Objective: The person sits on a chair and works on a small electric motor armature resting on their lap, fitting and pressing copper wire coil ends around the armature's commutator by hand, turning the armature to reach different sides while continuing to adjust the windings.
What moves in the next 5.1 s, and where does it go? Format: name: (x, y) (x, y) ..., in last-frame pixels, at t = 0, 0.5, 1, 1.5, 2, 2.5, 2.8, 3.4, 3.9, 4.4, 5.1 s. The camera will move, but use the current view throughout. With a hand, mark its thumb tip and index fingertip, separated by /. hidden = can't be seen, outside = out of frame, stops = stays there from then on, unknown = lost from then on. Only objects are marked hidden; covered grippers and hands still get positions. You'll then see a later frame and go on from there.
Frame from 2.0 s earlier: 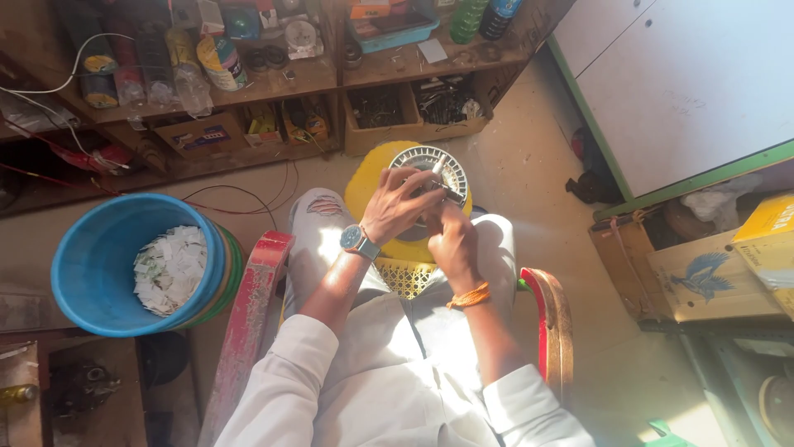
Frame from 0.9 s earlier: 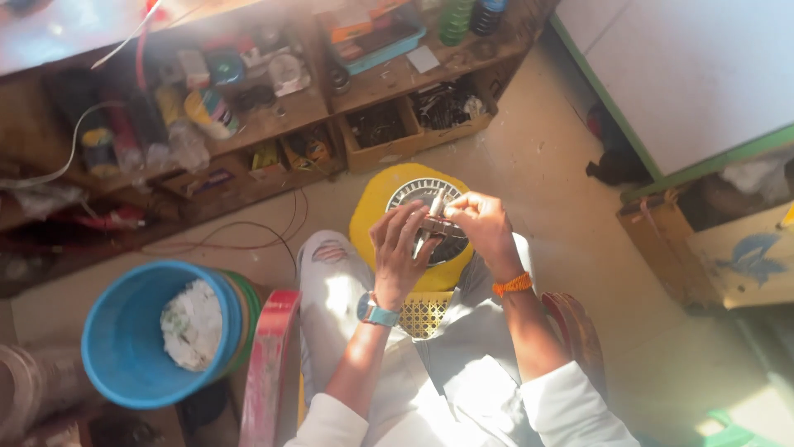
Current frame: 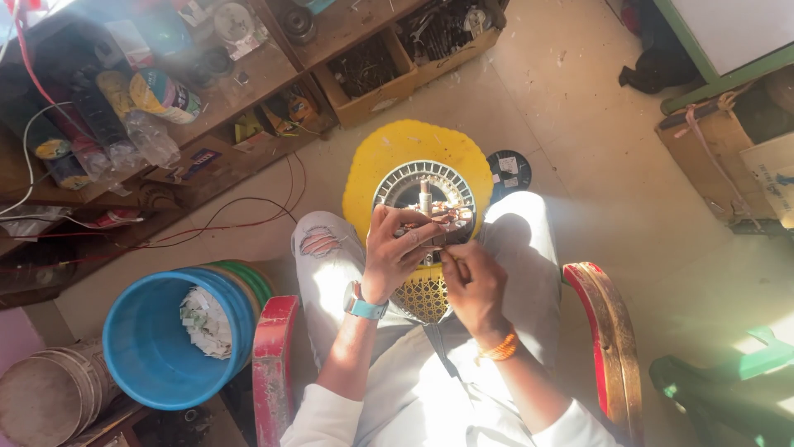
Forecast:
motor armature with copper windings: (429, 222) (422, 227) (414, 225) (415, 223) (420, 225) (418, 224) (420, 223) (411, 228) (421, 221) stops
left hand: (435, 245)/(440, 223) (438, 262)/(438, 263) (429, 247)/(422, 249) (428, 249)/(409, 236) (431, 249)/(425, 221) (437, 260)/(439, 256) (430, 250)/(424, 249) (437, 245)/(425, 243) (432, 238)/(421, 238) (434, 249)/(430, 226) (427, 251)/(428, 223)
right hand: (446, 255)/(448, 252) (455, 289)/(448, 281) (426, 226)/(428, 217) (432, 203)/(434, 198) (444, 245)/(449, 238) (461, 272)/(459, 269) (452, 263)/(453, 259) (431, 234)/(427, 227) (436, 201)/(436, 196) (456, 229)/(459, 222) (448, 245)/(452, 243)

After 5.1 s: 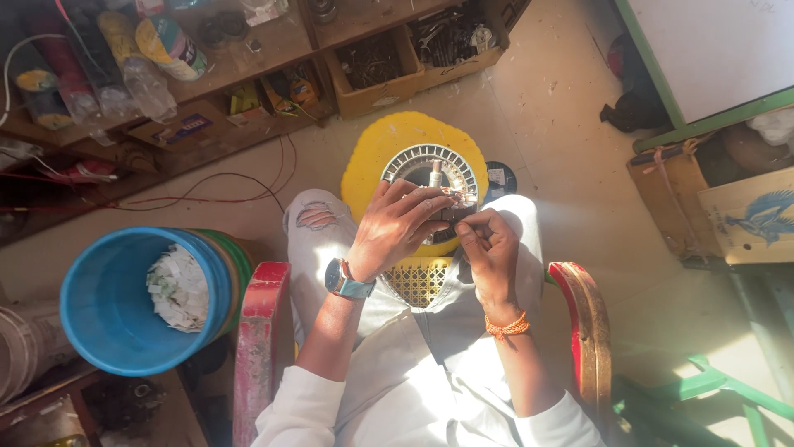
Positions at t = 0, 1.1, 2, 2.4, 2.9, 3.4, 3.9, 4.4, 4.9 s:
left hand: (443, 228)/(450, 197) (438, 237)/(431, 236) (440, 220)/(428, 225) (445, 225)/(448, 187) (446, 227)/(449, 200) (438, 238)/(455, 227) (443, 233)/(436, 231) (441, 223)/(431, 224) (449, 223)/(446, 189)
right hand: (459, 227)/(463, 228) (457, 259)/(457, 254) (450, 184)/(448, 182) (471, 201)/(472, 196) (459, 228)/(463, 224) (452, 241)/(449, 235) (460, 217)/(462, 211) (446, 192)/(445, 187) (454, 185)/(452, 183)

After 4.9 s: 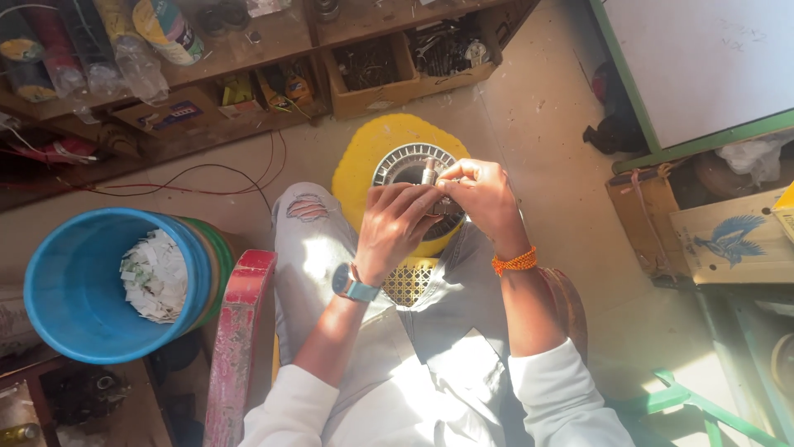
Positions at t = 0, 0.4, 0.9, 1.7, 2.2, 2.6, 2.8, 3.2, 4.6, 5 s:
left hand: (438, 222)/(437, 187) (431, 227)/(442, 194) (423, 255)/(442, 243) (426, 230)/(423, 225) (432, 217)/(423, 210) (434, 215)/(428, 209) (443, 224)/(433, 201) (435, 224)/(437, 196) (426, 227)/(421, 229) (425, 222)/(418, 217)
right hand: (445, 185)/(443, 183) (448, 220)/(451, 215) (451, 262)/(446, 256) (456, 222)/(459, 215) (437, 187)/(440, 180) (444, 174)/(442, 169) (453, 178)/(452, 174) (460, 216)/(465, 212) (432, 206)/(433, 197) (444, 188)/(443, 185)

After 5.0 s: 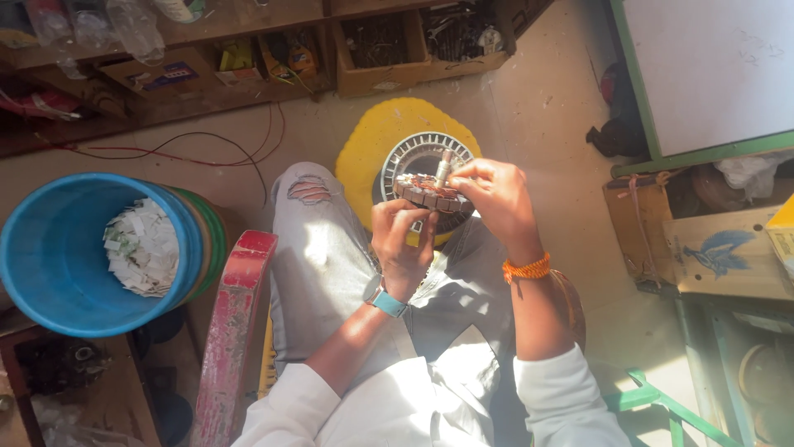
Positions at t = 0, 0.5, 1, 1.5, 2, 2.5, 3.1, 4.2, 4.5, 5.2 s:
left hand: (433, 215)/(427, 209) (443, 214)/(451, 190) (442, 216)/(454, 191) (431, 238)/(449, 233) (429, 229)/(427, 227) (439, 212)/(437, 219) (448, 220)/(457, 181) (446, 223)/(439, 218) (444, 221)/(440, 218) (455, 224)/(451, 195)
right hand: (455, 182)/(453, 178) (465, 213)/(468, 210) (466, 218)/(468, 217) (446, 251)/(444, 250) (454, 200)/(453, 193) (466, 183)/(466, 179) (471, 220)/(470, 218) (457, 215)/(463, 209) (451, 199)/(453, 190) (475, 189)/(474, 185)

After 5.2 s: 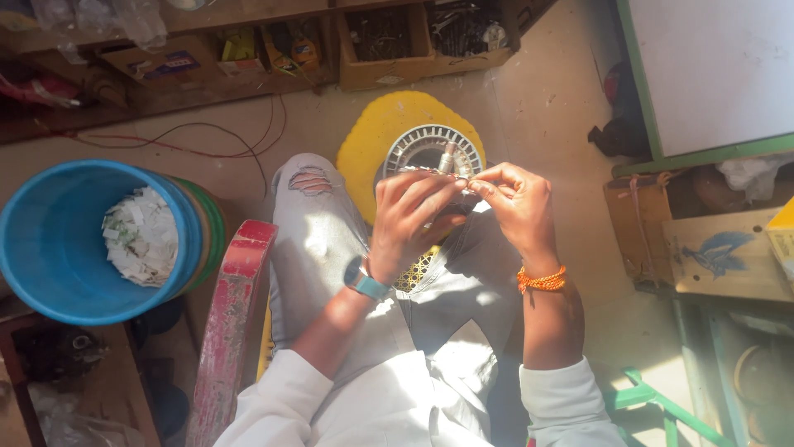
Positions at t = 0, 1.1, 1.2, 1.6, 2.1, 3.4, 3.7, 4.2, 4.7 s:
left hand: (456, 218)/(452, 188) (441, 220)/(435, 215) (438, 218)/(433, 215) (437, 204)/(433, 210) (456, 211)/(466, 178) (435, 203)/(428, 209) (448, 213)/(444, 194) (452, 209)/(459, 188) (442, 225)/(452, 215)
right hand: (476, 184)/(476, 180) (470, 242)/(474, 236) (469, 215)/(474, 210) (457, 165)/(457, 160) (486, 195)/(486, 195) (450, 169)/(450, 165) (474, 175)/(475, 172) (467, 213)/(471, 210) (457, 237)/(460, 231)

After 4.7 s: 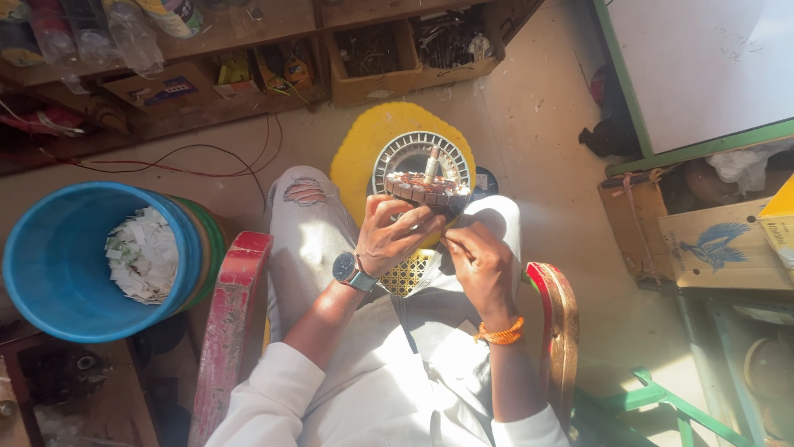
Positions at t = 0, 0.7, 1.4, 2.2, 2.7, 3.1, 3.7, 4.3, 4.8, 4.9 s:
left hand: (432, 229)/(441, 219) (427, 205)/(421, 207) (436, 213)/(443, 188) (425, 225)/(443, 218) (423, 212)/(415, 216) (427, 209)/(418, 211) (439, 210)/(447, 185) (422, 232)/(434, 226) (431, 224)/(430, 216) (429, 217)/(428, 213)
right hand: (447, 240)/(450, 234) (437, 170)/(437, 167) (457, 216)/(463, 213) (442, 232)/(441, 226) (440, 194)/(442, 188) (442, 179)/(440, 175) (464, 198)/(466, 195) (442, 223)/(444, 218) (447, 206)/(451, 200) (438, 186)/(441, 180)

